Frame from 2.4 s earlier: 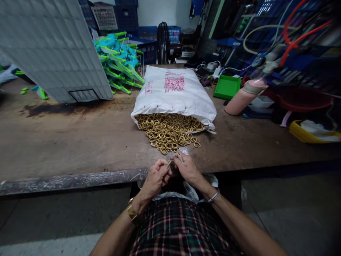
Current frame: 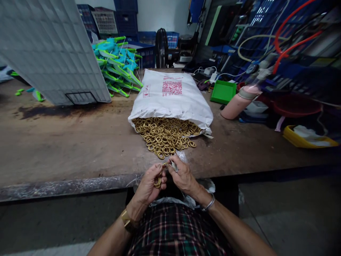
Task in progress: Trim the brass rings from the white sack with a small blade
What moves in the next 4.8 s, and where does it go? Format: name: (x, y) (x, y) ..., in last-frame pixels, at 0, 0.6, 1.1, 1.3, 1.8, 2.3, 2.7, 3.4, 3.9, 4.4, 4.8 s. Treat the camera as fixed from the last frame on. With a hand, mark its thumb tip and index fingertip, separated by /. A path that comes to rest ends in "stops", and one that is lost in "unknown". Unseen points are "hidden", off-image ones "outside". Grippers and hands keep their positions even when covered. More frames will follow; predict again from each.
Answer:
small blade with white handle: (173, 166) (173, 167) (170, 173) (169, 173) (189, 152) (193, 146) (188, 154) (182, 157) (174, 160) stops
bunch of brass rings: (158, 181) (160, 180) (164, 173) (163, 175) (163, 186) (159, 183) (161, 177) (163, 171) (163, 165) stops
left hand: (163, 165)/(164, 168) (166, 169)/(165, 174) (164, 170)/(164, 175) (165, 171)/(164, 177) (167, 173)/(168, 182) (164, 172)/(165, 173) (166, 164)/(165, 169) (168, 162)/(166, 162) (167, 161)/(166, 167) stops
right hand: (169, 166)/(167, 164) (167, 165)/(167, 169) (171, 175)/(168, 177) (171, 176)/(167, 177) (190, 155)/(187, 152) (191, 147)/(191, 145) (187, 155)/(184, 154) (180, 158)/(177, 156) (168, 159)/(169, 165) stops

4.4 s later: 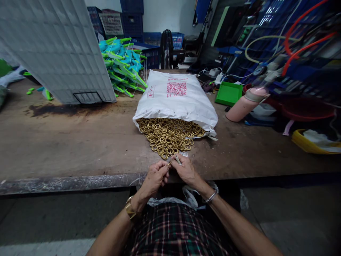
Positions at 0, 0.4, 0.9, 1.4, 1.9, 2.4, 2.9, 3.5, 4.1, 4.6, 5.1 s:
small blade with white handle: (177, 159) (177, 160) (174, 166) (173, 167) (175, 162) (173, 166) (175, 162) (171, 168) (176, 157) (174, 154) (177, 156)
bunch of brass rings: (167, 167) (167, 168) (166, 166) (167, 167) (160, 176) (160, 176) (165, 171) (166, 169) (162, 185) (156, 178) (161, 175)
left hand: (170, 165)/(169, 170) (170, 164)/(170, 170) (167, 164)/(167, 170) (168, 166)/(168, 173) (163, 164)/(165, 169) (163, 164)/(163, 168) (167, 167)/(167, 172) (166, 165)/(166, 170) (165, 172)/(167, 179) (157, 165)/(161, 170) (168, 165)/(165, 162)
right hand: (171, 159)/(172, 164) (171, 159)/(170, 165) (175, 167)/(171, 169) (175, 168)/(170, 169) (167, 162)/(167, 170) (167, 165)/(166, 166) (167, 162)/(170, 168) (173, 171)/(169, 173) (175, 159)/(172, 157) (175, 156)/(172, 155) unknown

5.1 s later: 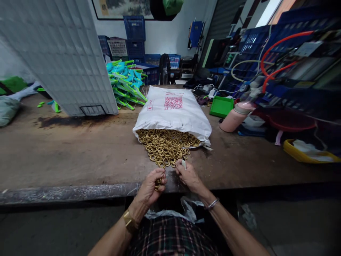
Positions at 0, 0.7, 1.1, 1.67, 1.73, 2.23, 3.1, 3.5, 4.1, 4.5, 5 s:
small blade with white handle: (174, 166) (180, 169) (182, 169) (177, 179) (177, 179) (177, 166) (189, 158) (191, 160) (185, 163) (181, 165) (179, 166)
bunch of brass rings: (158, 183) (164, 180) (171, 184) (172, 179) (172, 179) (161, 216) hidden hidden hidden hidden hidden
bunch of brass rings: hidden hidden hidden hidden hidden hidden hidden (178, 164) (175, 166) (172, 167) (171, 171)
left hand: (165, 174)/(163, 171) (174, 174)/(172, 178) (176, 176)/(173, 180) (175, 174)/(173, 178) (175, 174)/(172, 179) (169, 204)/(167, 208) (178, 194)/(181, 194) (174, 168)/(176, 164) (171, 167)/(174, 168) (174, 167)/(174, 171) (172, 169)/(172, 173)

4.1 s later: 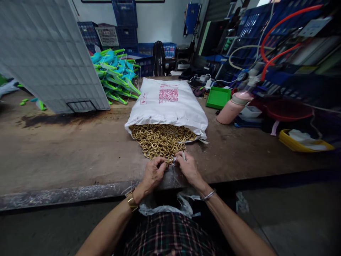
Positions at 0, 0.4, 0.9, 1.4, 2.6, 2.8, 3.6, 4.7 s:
small blade with white handle: (180, 159) (175, 161) (174, 163) (171, 168) (169, 166) (173, 166) (170, 170) (166, 176)
bunch of brass rings: (170, 162) (167, 164) (165, 168) (165, 166) (158, 170) (161, 173) (159, 174) (159, 177)
left hand: (166, 163)/(169, 164) (168, 164)/(168, 167) (166, 166)/(167, 170) (163, 166)/(164, 169) (156, 164)/(159, 171) (159, 166)/(161, 171) (160, 173)/(161, 173) (160, 174)/(158, 177)

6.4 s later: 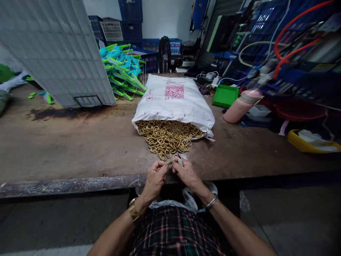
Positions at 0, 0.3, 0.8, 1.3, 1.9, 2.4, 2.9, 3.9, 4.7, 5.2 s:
small blade with white handle: (178, 161) (178, 162) (179, 162) (174, 169) (173, 170) (180, 158) (180, 158) (177, 162) (173, 169) (170, 169)
bunch of brass rings: (166, 166) (164, 170) (169, 170) (169, 169) (168, 169) (160, 180) (159, 179) (161, 172) (167, 169) (164, 172)
brass ring: hidden hidden (176, 158) (176, 158) (176, 158) (176, 158) (175, 161) (169, 165) (169, 167) hidden

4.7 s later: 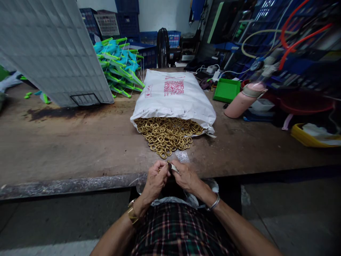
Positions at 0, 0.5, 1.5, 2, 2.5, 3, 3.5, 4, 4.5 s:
small blade with white handle: (173, 167) (171, 167) (176, 153) (175, 163) (178, 166) (181, 168) (179, 168) (178, 168) (172, 171)
bunch of brass rings: (167, 168) (164, 171) (157, 174) (159, 173) (162, 177) (164, 179) (167, 177) (170, 171) (169, 171)
left hand: (170, 164)/(168, 171) (168, 166)/(166, 172) (158, 161)/(162, 165) (160, 161)/(161, 162) (164, 161)/(167, 165) (167, 165)/(166, 169) (171, 169)/(171, 173) stops
right hand: (175, 169)/(171, 170) (176, 169)/(171, 165) (173, 153)/(172, 155) (169, 163)/(165, 159) unknown

